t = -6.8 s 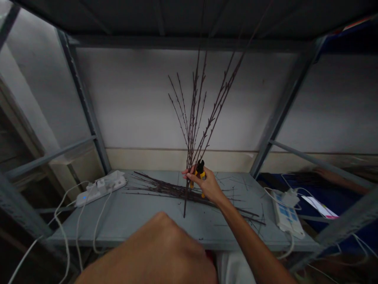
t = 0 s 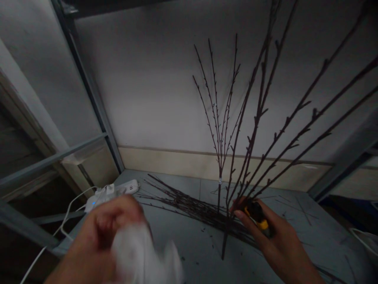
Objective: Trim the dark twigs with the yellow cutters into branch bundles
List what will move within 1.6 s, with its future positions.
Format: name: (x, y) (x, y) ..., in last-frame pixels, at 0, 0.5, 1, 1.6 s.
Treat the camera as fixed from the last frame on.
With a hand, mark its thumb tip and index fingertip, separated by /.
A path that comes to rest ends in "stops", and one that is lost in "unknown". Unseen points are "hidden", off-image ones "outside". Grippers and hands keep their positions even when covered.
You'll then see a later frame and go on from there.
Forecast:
yellow-handled cutters: (259, 218) (261, 219) (262, 219) outside
dark branching twig stem: (248, 170) (251, 170) (254, 171) (279, 229)

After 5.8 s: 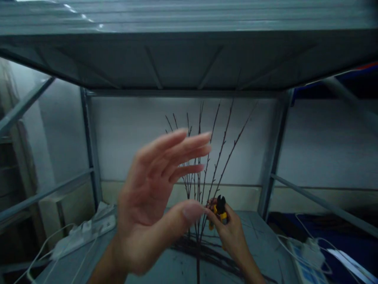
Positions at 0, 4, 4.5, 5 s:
yellow-handled cutters: (221, 212) (206, 178) (206, 177) (202, 179)
dark branching twig stem: (204, 193) (192, 173) (192, 172) (188, 173)
right hand: (206, 205)/(209, 204) (197, 176)/(199, 177) (197, 177)/(199, 178) (193, 178)/(195, 179)

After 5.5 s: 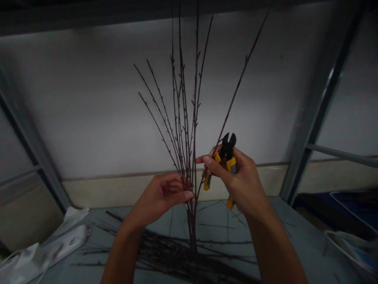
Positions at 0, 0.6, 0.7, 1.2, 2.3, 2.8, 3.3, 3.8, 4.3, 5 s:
yellow-handled cutters: (226, 159) (187, 193) (166, 219) outside hidden hidden hidden outside (205, 199) (197, 169)
dark branching twig stem: (192, 150) (174, 157) (162, 168) outside hidden hidden hidden (166, 233) (166, 167) (175, 159)
left hand: (195, 194)/(194, 190) (138, 268)/(146, 238) outside/(129, 261) unknown
right hand: (205, 156)/(210, 158) (152, 197)/(162, 184) (126, 224)/(141, 199) unknown

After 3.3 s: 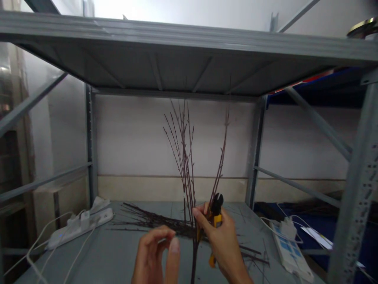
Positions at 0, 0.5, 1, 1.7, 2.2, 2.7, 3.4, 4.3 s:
yellow-handled cutters: (216, 215) (203, 181) (197, 174) (194, 168) (196, 169) (194, 170) stops
dark branching twig stem: (198, 193) (188, 173) (184, 162) (184, 163) (185, 165) (185, 164) stops
left hand: (171, 237)/(164, 231) (185, 178)/(187, 178) (185, 168)/(178, 173) (183, 166)/(180, 163) (183, 167)/(185, 168) (184, 169)/(186, 171) (184, 172)/(181, 173) (182, 172)/(180, 172)
right hand: (195, 208)/(202, 215) (187, 180)/(192, 182) (185, 173)/(189, 177) (185, 172)/(187, 170) (188, 173)/(190, 173) (187, 175)/(188, 175) stops

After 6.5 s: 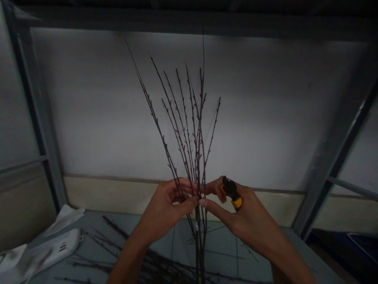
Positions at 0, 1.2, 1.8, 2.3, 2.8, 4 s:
yellow-handled cutters: (232, 193) (233, 195) (226, 197) (230, 193) (232, 195) (245, 219)
dark branching twig stem: (194, 174) (198, 171) (196, 172) (193, 170) (195, 169) (202, 176)
left hand: (202, 198)/(199, 192) (200, 199)/(200, 192) (201, 198)/(200, 192) (203, 198)/(199, 193) (201, 198)/(200, 192) (214, 213)/(211, 201)
right hand: (203, 199)/(223, 200) (211, 199)/(220, 204) (208, 199)/(215, 205) (212, 192)/(226, 194) (212, 190)/(218, 194) (219, 211)/(218, 209)

